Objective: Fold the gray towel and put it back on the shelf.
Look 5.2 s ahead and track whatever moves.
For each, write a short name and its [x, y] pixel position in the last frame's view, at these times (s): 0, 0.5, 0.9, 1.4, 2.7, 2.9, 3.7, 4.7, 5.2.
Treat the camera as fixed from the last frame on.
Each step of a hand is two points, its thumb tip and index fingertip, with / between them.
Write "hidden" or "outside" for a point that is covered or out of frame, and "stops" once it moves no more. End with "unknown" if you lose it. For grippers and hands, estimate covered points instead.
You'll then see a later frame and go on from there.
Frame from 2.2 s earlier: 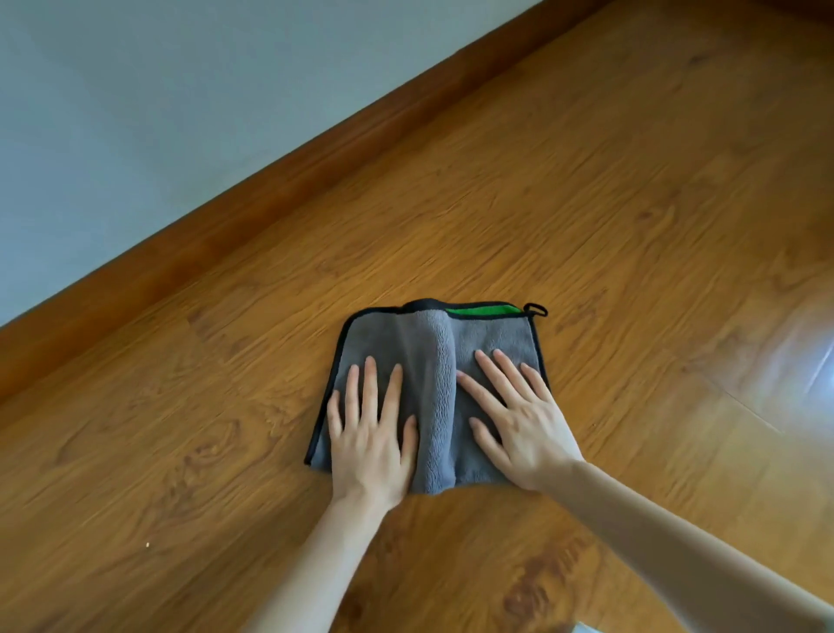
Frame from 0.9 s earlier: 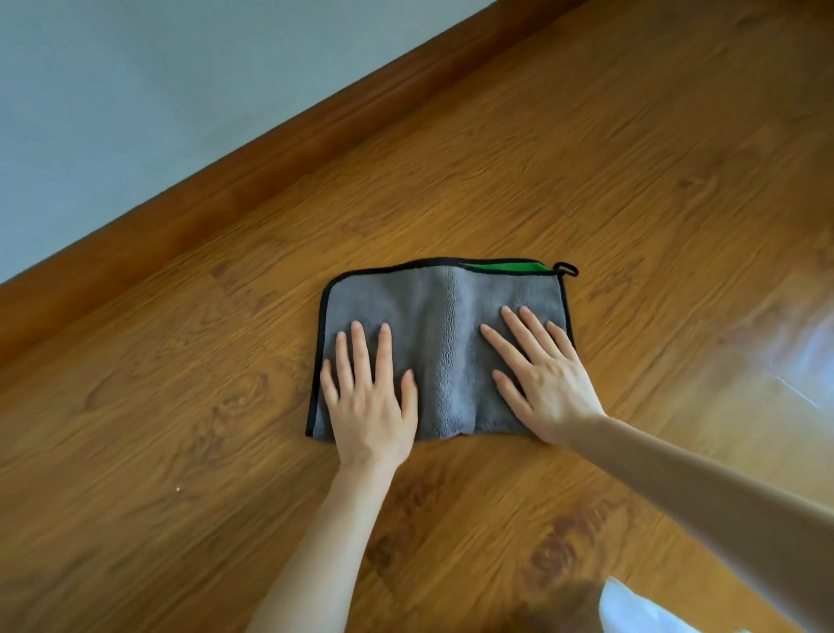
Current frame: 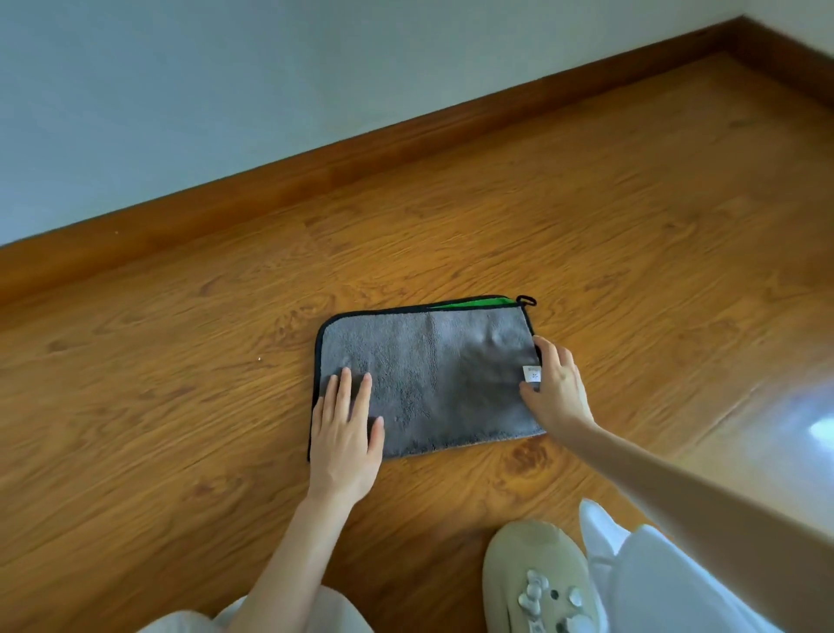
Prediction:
gray towel with black trim: [427, 378] [416, 384] [384, 381] [377, 382] [376, 388] [403, 363] [447, 301] stops
left hand: [381, 413]/[365, 373] [372, 403]/[358, 365] [358, 335]/[374, 329] [323, 394]/[292, 345] [350, 372]/[318, 343] [368, 356]/[339, 326] [437, 247]/[440, 250] [446, 269]/[443, 257] [451, 270]/[442, 256]
right hand: [527, 383]/[537, 337] [471, 343]/[478, 336] [378, 362]/[366, 332] [426, 377]/[406, 366] [405, 373]/[420, 359] [429, 343]/[431, 338] [462, 268]/[456, 259] [456, 276]/[456, 264] [459, 269]/[461, 262]

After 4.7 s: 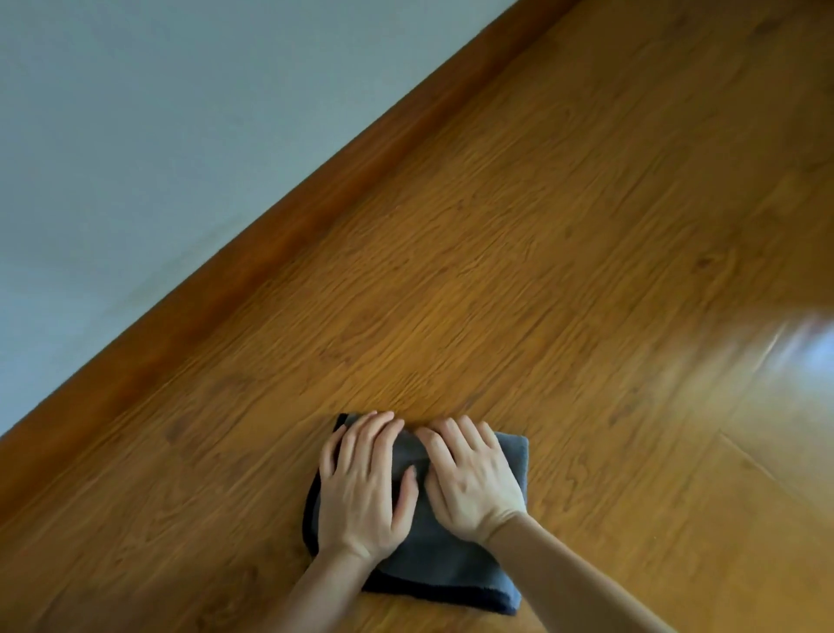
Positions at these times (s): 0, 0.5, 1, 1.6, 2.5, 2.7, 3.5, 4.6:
gray towel with black trim: [417, 516] [415, 511] outside hidden hidden hidden hidden hidden
left hand: [409, 462]/[398, 422] [416, 459]/[396, 424] outside unknown
right hand: [426, 463]/[420, 432] [428, 451]/[427, 423] outside unknown

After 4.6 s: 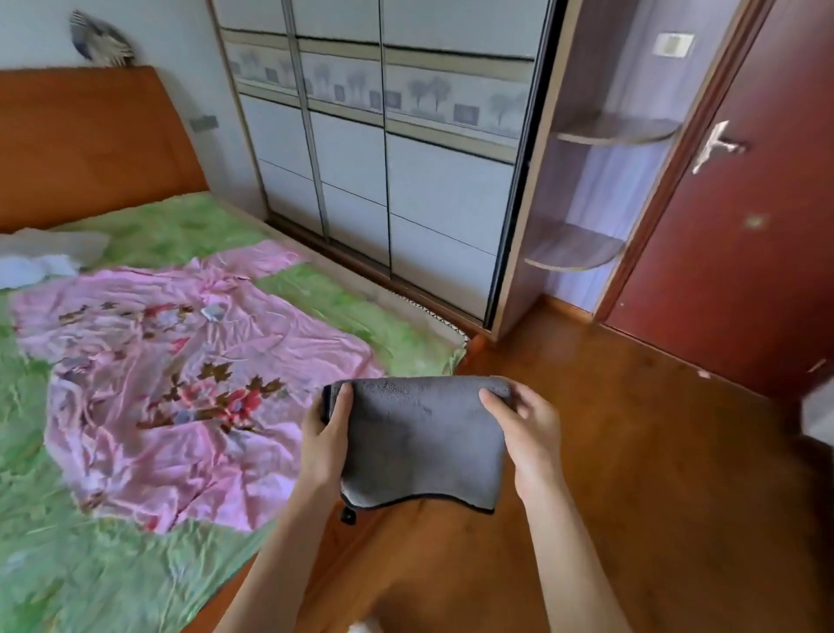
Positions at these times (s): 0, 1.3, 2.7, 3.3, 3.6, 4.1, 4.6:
gray towel with black trim: [421, 440] [648, 250] [645, 142] [624, 132] [611, 140] stops
left hand: [350, 385]/[360, 391] [617, 213]/[620, 222] [619, 115]/[622, 122] [596, 113]/[600, 114] [584, 118]/[584, 121] [585, 123]/[592, 118] [604, 117]/[594, 124]
right hand: [480, 390]/[488, 381] [707, 238]/[710, 234] [677, 131]/[676, 127] [640, 112]/[640, 107] [626, 120]/[625, 118] stops

